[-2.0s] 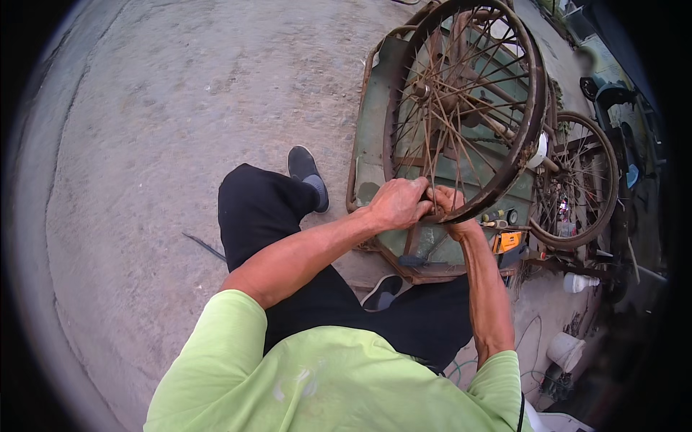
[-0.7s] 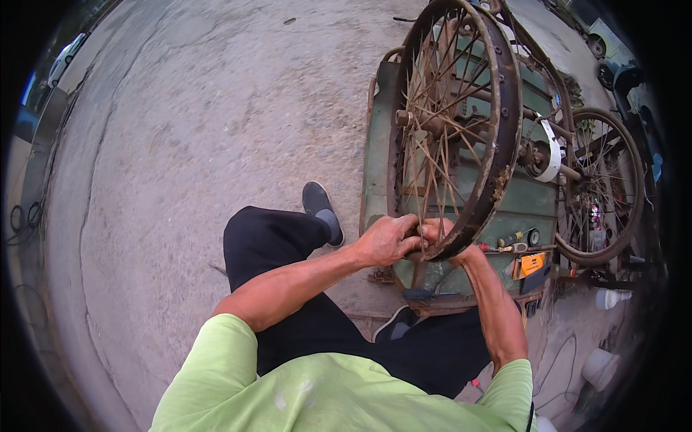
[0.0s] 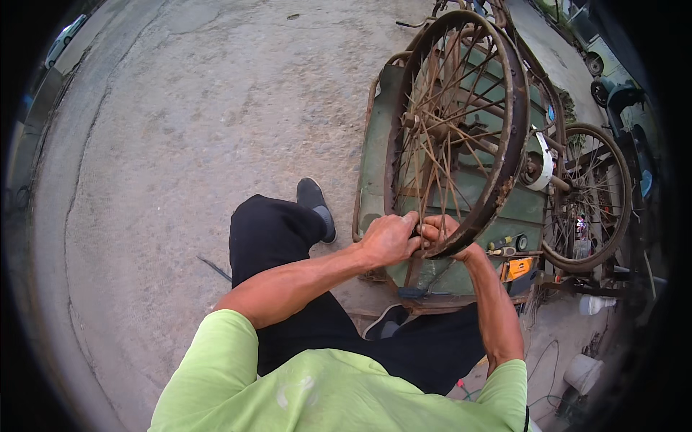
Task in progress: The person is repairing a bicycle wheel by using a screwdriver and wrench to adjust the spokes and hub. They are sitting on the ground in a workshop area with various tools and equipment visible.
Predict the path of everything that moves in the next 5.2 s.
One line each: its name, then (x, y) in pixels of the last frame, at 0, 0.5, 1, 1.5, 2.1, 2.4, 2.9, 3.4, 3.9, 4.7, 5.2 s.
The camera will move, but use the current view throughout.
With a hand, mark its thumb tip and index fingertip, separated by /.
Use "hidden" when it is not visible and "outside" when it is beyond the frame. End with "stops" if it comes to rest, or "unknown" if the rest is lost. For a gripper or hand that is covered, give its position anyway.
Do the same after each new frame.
metal offset ring wrench: (438, 275) (438, 275) (438, 275) (446, 261) (462, 249) (455, 238) (452, 231) (462, 243) (462, 240) (544, 160) (542, 132)
long red-handled screwdriver: (489, 252) (489, 252) (489, 252) (489, 252) (489, 252) (484, 249) (475, 250) (527, 222) (540, 178) (525, 156) (518, 148)
small round spoke key: (416, 229) (398, 198) (383, 253) (423, 256) (427, 275) (430, 284) stops
left hand: (416, 240)/(408, 225) (408, 208)/(397, 192) (396, 269)/(389, 252) (426, 267)/(427, 250) (446, 274)/(439, 259) (440, 256)/(431, 259) (435, 249)/(426, 257) (440, 265)/(433, 268) (454, 271)/(445, 268) (548, 192)/(556, 163) (535, 128)/(539, 121)
right hand: (417, 227)/(419, 238) (425, 234)/(420, 232) (456, 263)/(455, 263) (443, 258)/(444, 268) (454, 246)/(449, 254) (463, 248)/(464, 243) (467, 254)/(469, 249) (545, 216)/(537, 214) (551, 178)/(541, 171) (527, 132)/(511, 129) (515, 124)/(502, 121)

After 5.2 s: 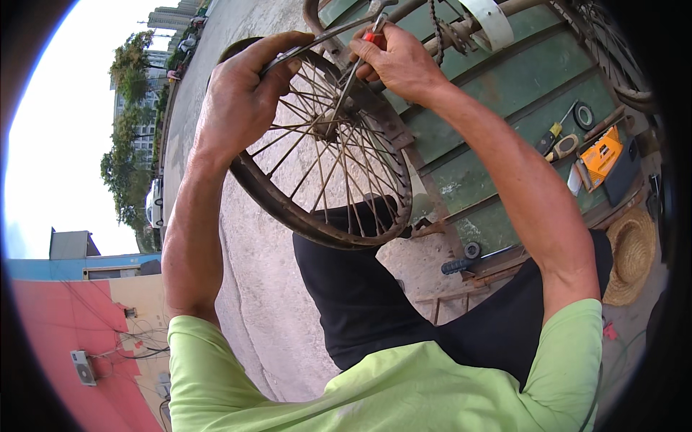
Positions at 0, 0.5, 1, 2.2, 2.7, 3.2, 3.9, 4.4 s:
metal offset ring wrench: (322, 39) (326, 36) (318, 32) (319, 2) (318, 18) (316, 11) (325, 14) (327, 15)
left hand: (297, 63)/(305, 39) (298, 61)/(308, 39) (294, 56)/(302, 34) (305, 17)/outside (295, 37)/(305, 22) (294, 26)/(300, 14) (300, 27)/(312, 17) (300, 26)/(312, 14)
right hand: (350, 42)/(359, 46) (353, 42)/(360, 42) (343, 41)/(356, 47) (342, 44)/(356, 51) (348, 43)/(360, 41) (339, 72)/(349, 78) (344, 62)/(355, 74) (342, 66)/(357, 75)

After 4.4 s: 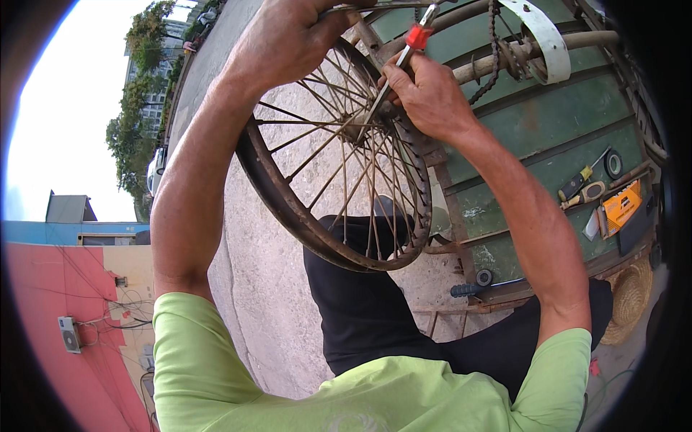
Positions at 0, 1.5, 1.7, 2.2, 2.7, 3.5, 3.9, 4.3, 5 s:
metal offset ring wrench: (384, 6) outside (401, 16) hidden hidden (391, 5) (392, 19) (399, 23) (408, 15)
long red-handled screwdriver: (396, 70) (393, 82) (393, 83) (395, 72) (424, 57) (427, 107) (424, 105) (423, 102) (425, 99)
left hand: (350, 13)/(365, 2) outside (357, 26)/(372, 13) outside outside (356, 11)/outside (364, 27)/(379, 17) (364, 25)/(379, 15) (369, 20)/(385, 3)
right hand: (386, 67)/(398, 79) (387, 73)/(396, 85) (387, 79)/(397, 88) (385, 72)/(396, 82) (434, 33)/(426, 50) (439, 88)/(429, 97) (431, 90)/(423, 97) (426, 88)/(420, 95) (422, 88)/(417, 95)

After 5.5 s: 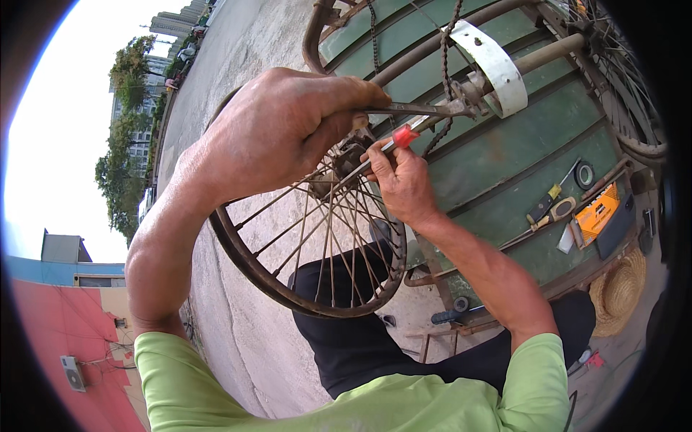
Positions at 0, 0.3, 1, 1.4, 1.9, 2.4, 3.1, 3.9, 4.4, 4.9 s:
metal offset ring wrench: (402, 108) (413, 104) (400, 98) (391, 95) (434, 107) (468, 29) (501, 73) (436, 101) (439, 103) (439, 108)
long red-handled screwdriver: (375, 158) (374, 154) (381, 156) (385, 157) (382, 154) (386, 150) (403, 143) (441, 125) hidden hidden
left hand: (352, 119)/(376, 98) (357, 92)/(371, 78) (365, 117)/(378, 98) (370, 104)/(390, 87) (388, 113)/(412, 94) (386, 45)/(415, 26) (454, 88)/(488, 69) (385, 131)/(399, 111) stops
right hand: (371, 151)/(370, 154) (366, 152)/(368, 155) (371, 151)/(371, 155) (380, 148)/(375, 153) (374, 153)/(373, 156) (376, 148)/(374, 152) (368, 155)/(369, 157) (385, 151)/(384, 155) (385, 158)/(390, 165) (381, 153)/(382, 153)

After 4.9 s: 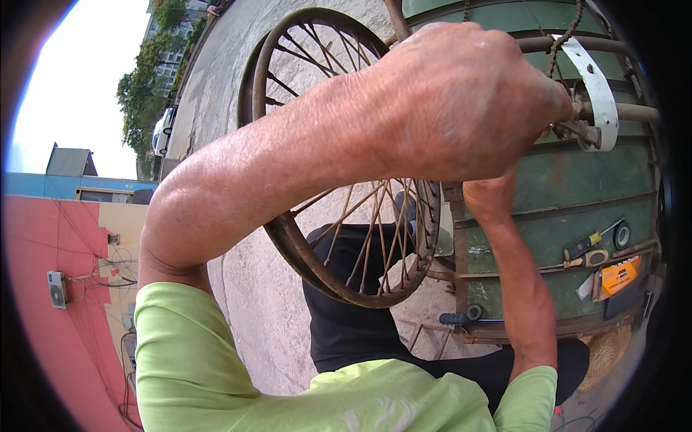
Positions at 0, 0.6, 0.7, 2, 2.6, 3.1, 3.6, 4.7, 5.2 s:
rusty spoked wheel without tire: (351, 194) (351, 194) (351, 194) (351, 194) (351, 194) (351, 194) (351, 194) (352, 163) (366, 154)
metal offset ring wrench: (573, 127) (574, 135) (573, 134) (586, 137) (623, 112) (524, 83) outside (283, 190) (286, 189)
long red-handled screwdriver: hidden (492, 135) (491, 135) (453, 135) (474, 133) (476, 136) (502, 152) (361, 246) (287, 85)
left hand: (506, 119)/(529, 109) (529, 132)/(555, 119) (529, 129)/(555, 116) (569, 92)/(585, 87) (583, 108)/(607, 94) (481, 90)/(500, 70) outside (277, 208)/(302, 210) (281, 211)/(306, 212)
right hand: (468, 137)/(463, 135) (455, 132)/(453, 134) (456, 131)/(451, 134) (450, 131)/(447, 133) (454, 131)/(449, 133) (478, 123)/(466, 125) (536, 127)/(510, 132) (325, 210)/(355, 157) (280, 71)/(315, 67)

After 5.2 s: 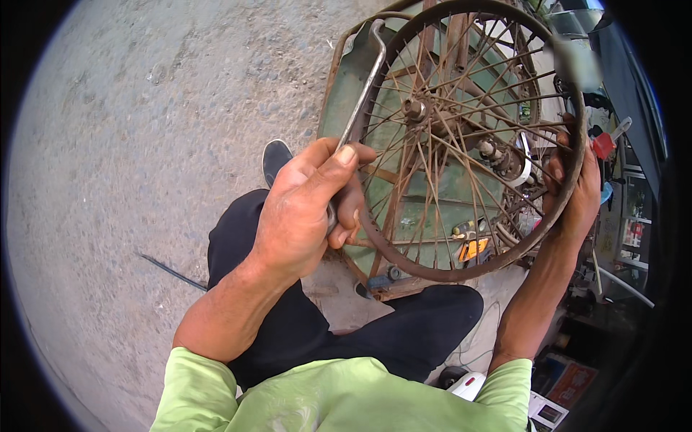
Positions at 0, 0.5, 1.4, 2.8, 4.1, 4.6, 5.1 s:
rusty spoked wheel without tire: (460, 132) (465, 137) (493, 153) (489, 153) stops
metal offset ring wrench: (359, 106) (391, 160) (398, 169) (387, 155) (414, 107) (370, 227) (342, 292)
long red-handled screwdriver: (589, 157) (590, 110) hidden hidden (429, 240) (453, 224) (418, 271)
left hand: (349, 143)/(368, 158) (395, 199)/(398, 213) (396, 205)/(389, 215) (385, 184)/(381, 198) (404, 137)/(408, 149) (366, 147)/(373, 156) (345, 277)/(351, 282)
right hand: (587, 138)/(566, 122) (581, 108)/(558, 106) (583, 104)/(559, 97) (572, 68)/(555, 67) (426, 245)/(416, 240) (452, 226)/(441, 222) (430, 247)/(422, 246)

